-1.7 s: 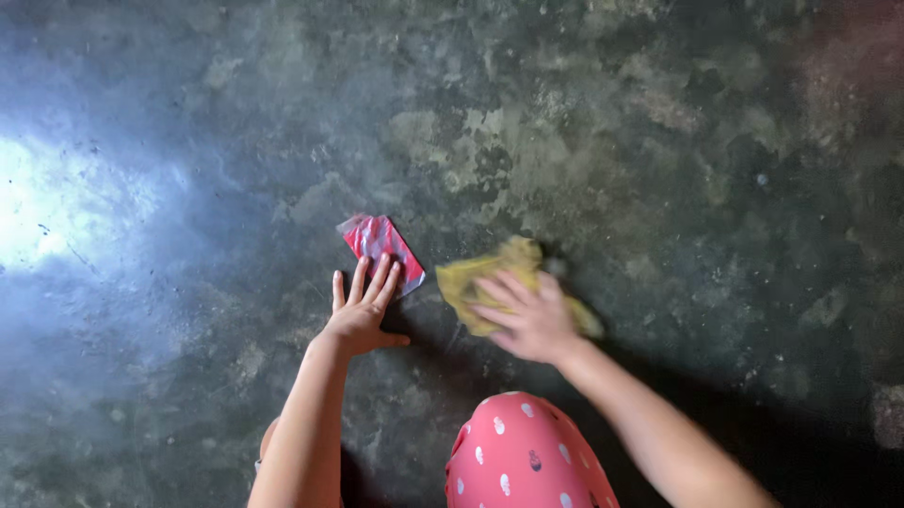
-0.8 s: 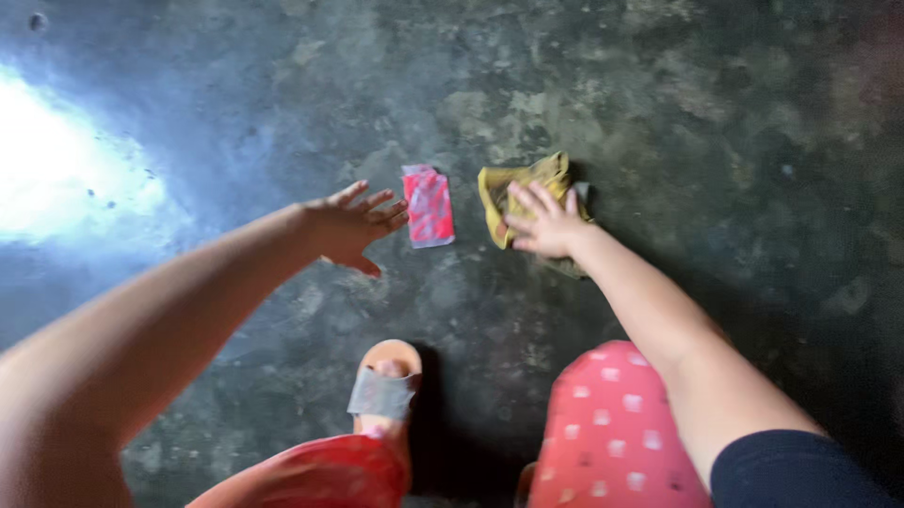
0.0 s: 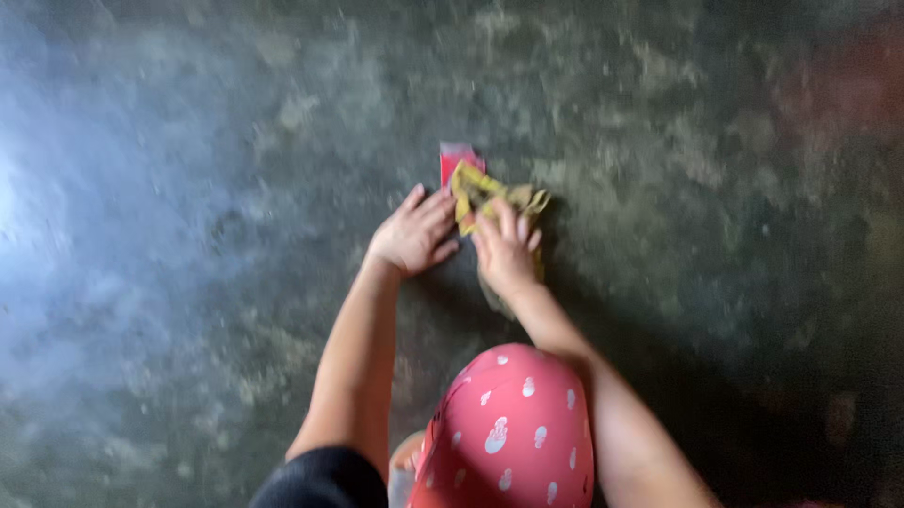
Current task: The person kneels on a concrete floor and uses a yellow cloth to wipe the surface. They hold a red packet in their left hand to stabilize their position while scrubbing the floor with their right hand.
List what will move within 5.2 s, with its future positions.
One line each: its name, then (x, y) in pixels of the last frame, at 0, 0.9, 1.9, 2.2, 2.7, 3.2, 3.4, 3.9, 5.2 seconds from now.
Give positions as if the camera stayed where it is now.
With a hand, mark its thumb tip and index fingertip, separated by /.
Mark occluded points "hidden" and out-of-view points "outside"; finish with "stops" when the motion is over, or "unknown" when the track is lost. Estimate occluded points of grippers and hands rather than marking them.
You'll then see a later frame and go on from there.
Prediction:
yellow cloth: (497, 214) (474, 103) (460, 79) (563, 4) (479, 179) (505, 177) (474, 172) (454, 160) (559, 188)
red plastic packet: (459, 172) (446, 189) (451, 180) (455, 177) (433, 185) (449, 181) (436, 176) (435, 189) (305, 145)
left hand: (454, 251)/(458, 213) (438, 241)/(440, 218) (453, 239)/(444, 214) (451, 235)/(444, 208) (448, 241)/(448, 213) (445, 240)/(447, 208) (445, 242)/(446, 210) (444, 245)/(442, 218) (323, 199)/(315, 173)
right hand: (478, 241)/(481, 221) (465, 146)/(470, 128) (458, 117)/(451, 87) (515, 39)/(535, 19) (462, 199)/(458, 181) (477, 198)/(472, 180) (465, 191)/(459, 174) (437, 186)/(426, 169) (521, 206)/(528, 183)

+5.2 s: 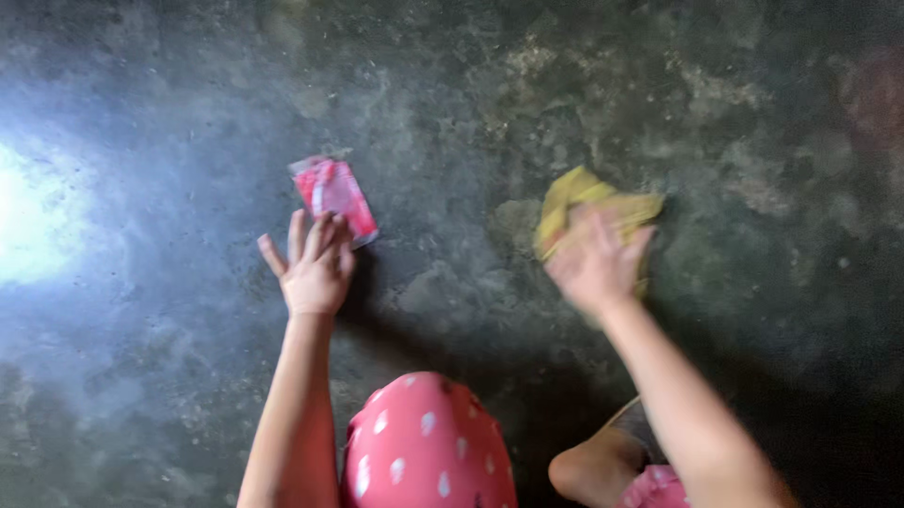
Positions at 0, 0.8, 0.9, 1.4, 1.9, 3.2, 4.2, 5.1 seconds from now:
yellow cloth: (596, 226) (452, 70) (391, 178) (315, 105) (362, 144) (502, 154) (749, 92) (675, 31)
red plastic packet: (335, 200) (318, 213) (303, 216) (307, 219) (316, 213) (315, 210) (636, 110) (636, 111)
left hand: (354, 245)/(346, 220) (329, 253)/(315, 229) (326, 252)/(307, 231) (328, 254)/(308, 237) (332, 255)/(308, 233) (337, 254)/(315, 219) (654, 166)/(639, 112) (656, 165)/(645, 115)
right hand: (555, 245)/(563, 218) (417, 125)/(428, 91) (392, 222)/(380, 185) (314, 152)/(306, 121) (355, 174)/(335, 140) (468, 203)/(479, 169) (708, 97)/(715, 81) (645, 72)/(639, 51)

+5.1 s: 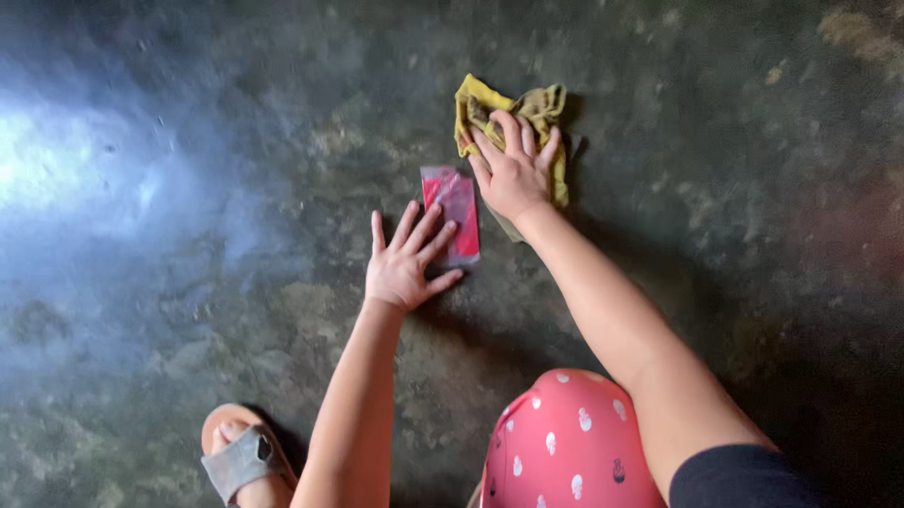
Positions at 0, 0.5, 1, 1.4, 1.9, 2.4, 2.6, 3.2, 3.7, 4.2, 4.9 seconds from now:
yellow cloth: (511, 138) (638, 91) (611, 13) (549, 46) outside (785, 99) (536, 62) (586, 278) (643, 307) (707, 310) (697, 290)
red plastic packet: (451, 214) (377, 216) (375, 215) (379, 212) (380, 217) (379, 213) (378, 212) (376, 205) (374, 202) (555, 229) (560, 224)
left hand: (463, 275)/(456, 222) (406, 311)/(378, 221) (391, 319)/(380, 222) (393, 314)/(380, 220) (392, 312)/(383, 222) (395, 313)/(376, 224) (398, 305)/(376, 220) (394, 298)/(369, 212) (394, 290)/(365, 210) (524, 304)/(539, 232) (507, 319)/(547, 229)
right hand: (472, 175)/(474, 150) (556, 83)/(596, 59) (549, 4)/outside (514, 108)/(523, 75) (367, 17)/outside (731, 43)/(775, 29) (512, 104)/(528, 70) (609, 290)/(629, 266) (620, 332)/(642, 310) (656, 333)/(673, 313) (663, 302)/(682, 281)

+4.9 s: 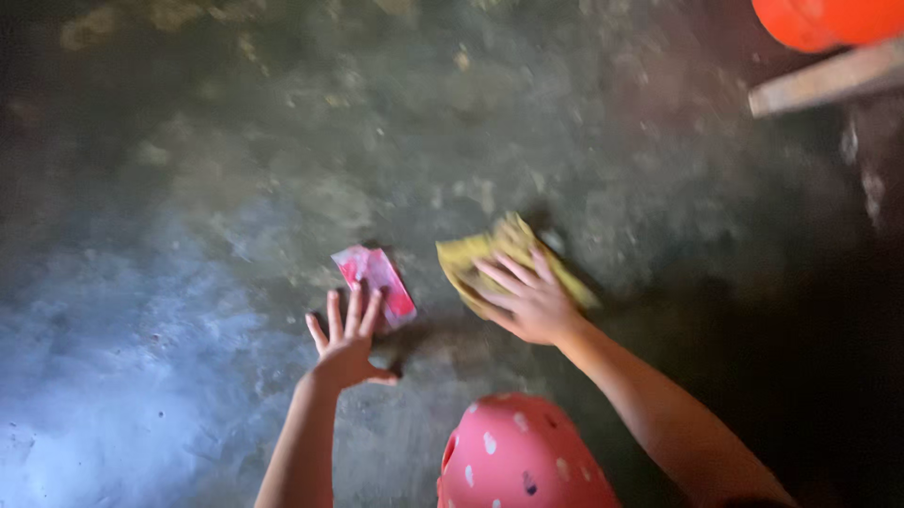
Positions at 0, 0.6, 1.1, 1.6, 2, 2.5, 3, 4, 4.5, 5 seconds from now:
yellow cloth: (506, 265) (441, 150) (374, 100) (379, 163) (569, 174) (470, 243) (424, 264) outside outside outside
red plastic packet: (376, 285) (378, 287) (376, 288) (376, 283) (372, 282) (242, 386) (173, 449) outside outside outside
left hand: (393, 388)/(376, 292) (391, 387)/(377, 292) (391, 390)/(380, 293) (392, 387)/(380, 290) (389, 386)/(377, 287) (278, 454)/(251, 382) outside outside outside outside
right hand: (489, 292)/(489, 267) (415, 190)/(404, 162) (359, 142)/(352, 102) (372, 208)/(368, 167) (510, 167)/(530, 147) (448, 288)/(441, 248) (385, 282)/(388, 235) outside outside outside

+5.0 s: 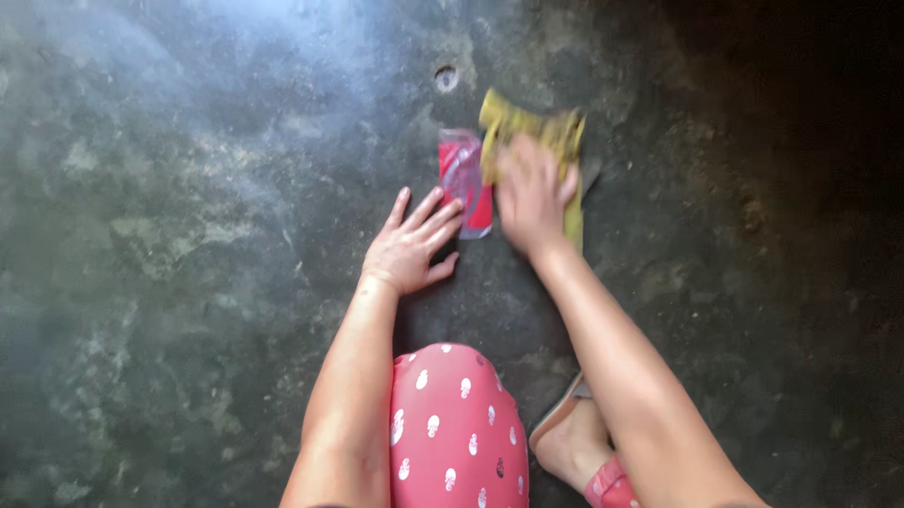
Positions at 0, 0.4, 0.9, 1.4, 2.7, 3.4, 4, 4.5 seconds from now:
yellow cloth: (534, 155) (528, 117) (490, 163) (505, 165) (588, 108) outside (565, 137) (533, 211)
red plastic packet: (465, 182) (461, 188) (451, 197) (462, 203) (443, 180) (455, 180) (452, 179) (448, 169)
left hand: (456, 260)/(459, 220) (455, 261)/(451, 231) (454, 260)/(453, 228) (456, 260)/(449, 231) (450, 243)/(431, 213) (447, 243)/(438, 205) (448, 246)/(437, 209) (449, 240)/(437, 201)
right hand: (505, 194)/(496, 166) (509, 153)/(500, 128) (463, 190)/(454, 162) (492, 187)/(476, 169) (561, 146)/(550, 116) outside (544, 171)/(563, 135) (509, 250)/(523, 207)

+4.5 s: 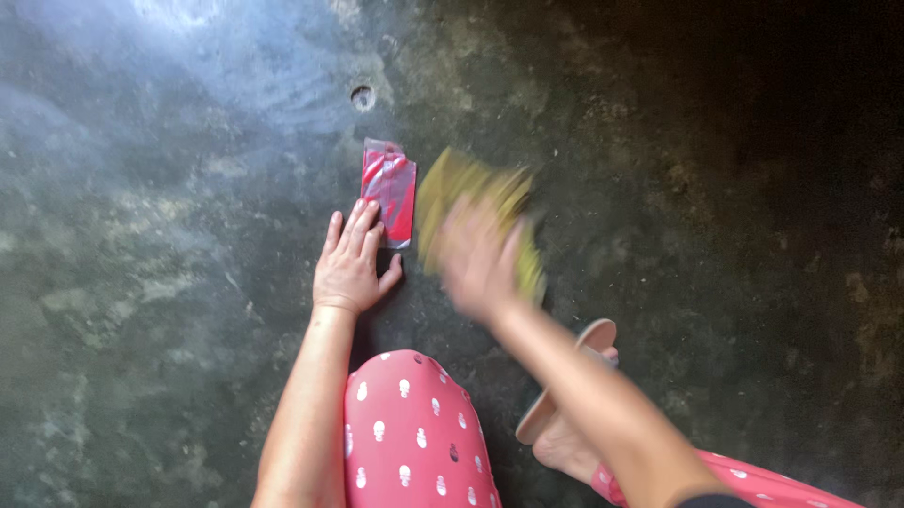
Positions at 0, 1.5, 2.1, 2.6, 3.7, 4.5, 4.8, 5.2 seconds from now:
yellow cloth: (477, 219) (253, 178) (397, 294) (548, 208) (519, 15) outside (489, 37) outside
red plastic packet: (387, 193) (205, 304) (203, 304) (382, 191) (502, 71) (429, 114) stops
left hand: (401, 261)/(383, 226) (244, 346)/(219, 324) (245, 345)/(219, 323) (408, 262)/(383, 204) (536, 138)/(512, 92) (474, 169)/(443, 129) stops
right hand: (462, 260)/(467, 217) (262, 229)/(226, 206) (401, 333)/(369, 318) (507, 240)/(509, 210) (512, 73)/(493, 52) (545, 1)/outside (501, 86)/(473, 70) outside

